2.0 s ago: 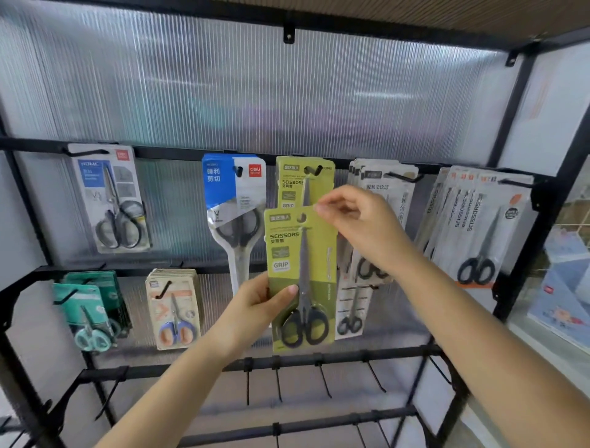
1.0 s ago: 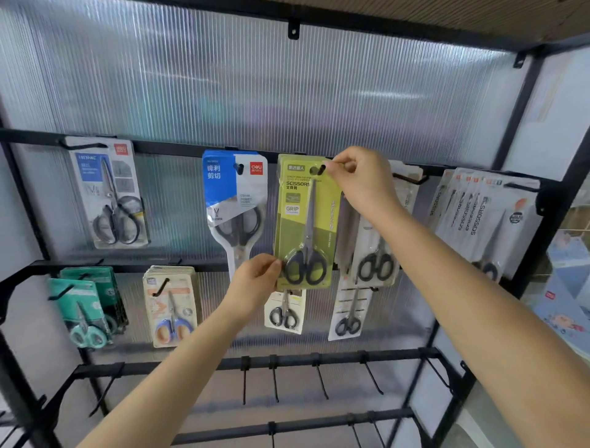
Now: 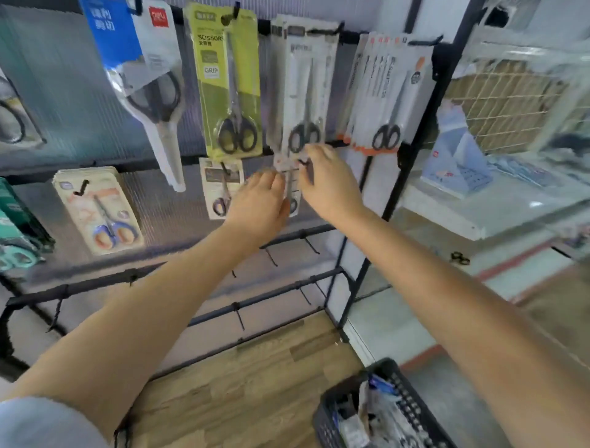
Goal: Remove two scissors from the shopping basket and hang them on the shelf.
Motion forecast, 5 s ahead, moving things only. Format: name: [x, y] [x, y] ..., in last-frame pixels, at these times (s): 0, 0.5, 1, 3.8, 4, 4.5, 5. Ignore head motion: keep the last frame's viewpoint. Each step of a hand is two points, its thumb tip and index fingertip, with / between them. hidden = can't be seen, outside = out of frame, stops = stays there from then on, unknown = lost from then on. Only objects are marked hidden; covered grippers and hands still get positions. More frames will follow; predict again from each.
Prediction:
left hand: [286, 199]/[275, 187] [410, 381]/[409, 349] [474, 446]/[466, 426] unknown
right hand: [303, 166]/[306, 149] [466, 419]/[481, 396] outside outside outside outside outside

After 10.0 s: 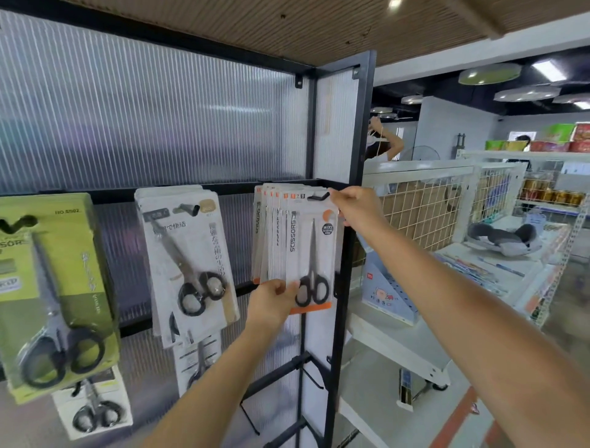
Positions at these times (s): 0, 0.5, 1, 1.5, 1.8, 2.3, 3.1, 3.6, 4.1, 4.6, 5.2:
left hand: [295, 279]/[292, 298] [280, 285]/[274, 305] [360, 408]/[348, 408] outside outside outside outside outside outside outside outside
right hand: [329, 187]/[329, 201] [346, 210]/[343, 213] [398, 374]/[393, 362] outside outside outside outside outside outside outside outside

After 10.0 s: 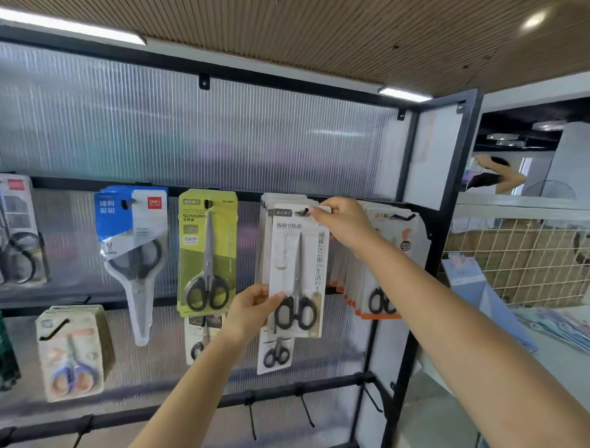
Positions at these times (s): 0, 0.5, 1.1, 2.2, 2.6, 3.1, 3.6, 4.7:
white and beige scissors pack: [299, 270] [292, 259] stops
left hand: [283, 293]/[282, 299] [278, 281]/[270, 292] [317, 349]/[311, 315] outside outside outside outside outside
right hand: [310, 205]/[311, 212] [305, 206]/[313, 203] [374, 296]/[375, 288] outside outside outside outside outside

